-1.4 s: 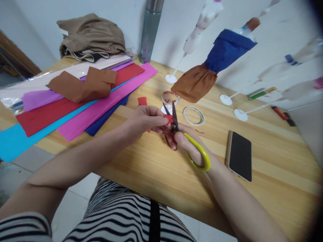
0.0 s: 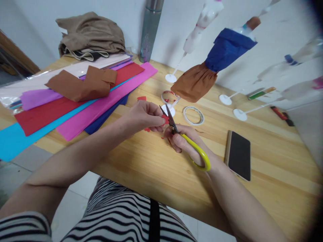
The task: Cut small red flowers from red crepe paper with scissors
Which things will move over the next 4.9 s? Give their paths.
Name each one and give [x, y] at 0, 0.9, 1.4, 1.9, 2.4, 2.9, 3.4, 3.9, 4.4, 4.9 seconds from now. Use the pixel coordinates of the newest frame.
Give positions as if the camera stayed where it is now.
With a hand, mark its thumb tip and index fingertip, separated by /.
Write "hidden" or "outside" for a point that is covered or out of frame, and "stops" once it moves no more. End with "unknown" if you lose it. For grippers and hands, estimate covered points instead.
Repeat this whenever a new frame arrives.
scissors with yellow and red handles: [175, 130] [175, 132] [195, 122] [196, 121] [197, 120] [191, 120] [174, 126] [172, 126] [174, 126] [201, 113]
small red crepe paper flower cutout: [165, 120] [162, 120] [168, 129] [167, 131] [173, 126] [171, 122] [167, 115] [166, 115] [168, 115] [194, 101]
left hand: [167, 122]/[161, 124] [161, 123]/[159, 125] [167, 133]/[164, 133] [164, 138]/[164, 140] [175, 132]/[170, 129] [171, 124]/[165, 125] [169, 118]/[163, 121] [167, 118]/[161, 120] [170, 118]/[163, 122] [194, 103]/[187, 106]
right hand: [172, 134]/[172, 144] [171, 139]/[170, 144] [170, 130]/[177, 124] unknown

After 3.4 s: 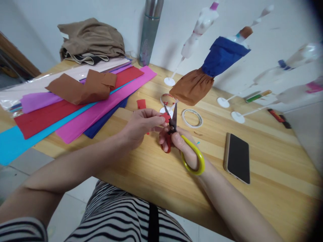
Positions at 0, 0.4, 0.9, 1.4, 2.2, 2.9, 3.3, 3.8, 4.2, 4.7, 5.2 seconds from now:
scissors with yellow and red handles: [173, 130] [171, 130] [173, 129] [199, 117] [192, 121] [189, 122] [189, 122] [190, 122] [191, 122] [191, 123] [193, 124]
small red crepe paper flower cutout: [166, 118] [165, 118] [167, 119] [192, 105] [186, 110] [184, 112] stops
left hand: [168, 121]/[162, 124] [166, 121]/[161, 123] [169, 121]/[162, 125] [192, 106]/[186, 110] [184, 112]/[181, 116] [184, 113]/[178, 116] [185, 114]/[178, 117] [184, 112]/[178, 115] [184, 112]/[179, 116] [183, 112]/[179, 115] [184, 113]/[182, 117]
right hand: [172, 132]/[163, 139] [168, 133]/[160, 137] [171, 131]/[162, 136] [205, 120]/[181, 126] [191, 126]/[174, 127] [187, 125]/[173, 128] [187, 124]/[173, 128] [187, 125]/[177, 134] [190, 126]/[180, 134] [189, 127]/[182, 137] [194, 128]/[184, 138]

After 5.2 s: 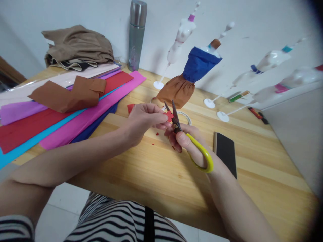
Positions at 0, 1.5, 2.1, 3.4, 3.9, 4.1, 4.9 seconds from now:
scissors with yellow and red handles: [178, 128] [185, 134] [185, 135] [184, 135] [198, 125] [207, 120] [205, 119]
small red crepe paper flower cutout: [169, 117] [169, 121] [168, 122] [166, 122] [170, 123] [171, 126] [173, 133]
left hand: [170, 118]/[167, 122] [172, 121]/[170, 123] [171, 121]/[166, 121] [168, 121]/[163, 123] [173, 123]/[166, 125] [174, 127]/[167, 128] [172, 136]/[169, 137]
right hand: [177, 133]/[171, 142] [180, 144]/[184, 150] [178, 144]/[188, 151] [176, 147]/[179, 148] [185, 133]/[186, 132] [178, 129]/[185, 120] unknown

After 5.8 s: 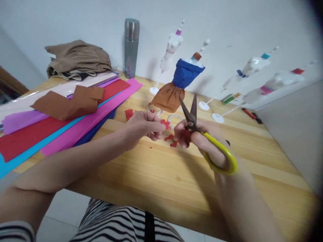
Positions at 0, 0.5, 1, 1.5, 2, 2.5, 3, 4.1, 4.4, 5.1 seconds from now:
scissors with yellow and red handles: [192, 126] [174, 136] [171, 136] [171, 136] [169, 135] [169, 135] [171, 135] [172, 135] [173, 135] [176, 133]
small red crepe paper flower cutout: [166, 124] [162, 117] [162, 120] stops
left hand: [167, 128]/[160, 133] [164, 120]/[159, 125] [164, 123]/[160, 127] [162, 122]/[159, 126] [163, 123]/[159, 127] [162, 126]/[159, 129] [163, 123]/[159, 127] stops
right hand: [188, 134]/[178, 130] [172, 142]/[162, 142] [169, 141]/[164, 144] [169, 140]/[162, 144] [167, 140]/[161, 145] [167, 140]/[164, 145] [169, 142]/[165, 146] [168, 140]/[167, 146] [168, 139]/[168, 147] [174, 139]/[167, 142]

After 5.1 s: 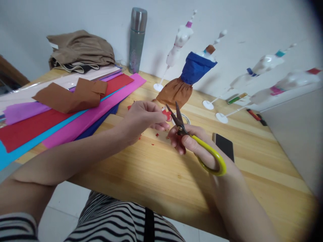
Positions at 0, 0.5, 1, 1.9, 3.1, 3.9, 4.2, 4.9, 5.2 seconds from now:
scissors with yellow and red handles: [182, 130] [210, 121] [197, 124] [206, 122] [200, 124] [203, 123] stops
small red crepe paper flower cutout: [167, 116] [171, 123] [173, 131] [177, 126] [174, 132] stops
left hand: [170, 118]/[162, 122] [172, 127]/[167, 130] [173, 137]/[170, 140] [178, 129]/[172, 134] [173, 137]/[169, 136] [176, 133]/[170, 137] [174, 136]/[169, 138] [183, 138]/[175, 136] [172, 135]/[168, 136]
right hand: [181, 136]/[171, 139] [180, 127]/[188, 121] [172, 131]/[178, 123] [179, 126]/[188, 119] [174, 130]/[183, 122] [179, 128]/[186, 120] [178, 130]/[185, 117] [179, 126]/[187, 117] [177, 129]/[184, 117]

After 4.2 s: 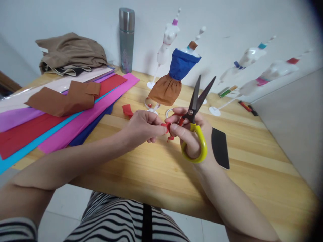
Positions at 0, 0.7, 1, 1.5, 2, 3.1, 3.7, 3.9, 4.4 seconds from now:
left hand: [166, 131]/[161, 134] [174, 132]/[167, 131] [164, 130]/[160, 132] [170, 132]/[168, 130] [165, 128]/[161, 129] [160, 121]/[157, 127] [163, 133]/[158, 137] [163, 134]/[158, 136] [158, 124]/[163, 124]
right hand: [168, 125]/[175, 112] [170, 121]/[177, 113] [168, 124]/[174, 112] [170, 122]/[177, 113] [174, 121]/[174, 114] [172, 123]/[173, 115] [168, 125]/[171, 118] [171, 123]/[170, 117] [168, 125]/[175, 115]

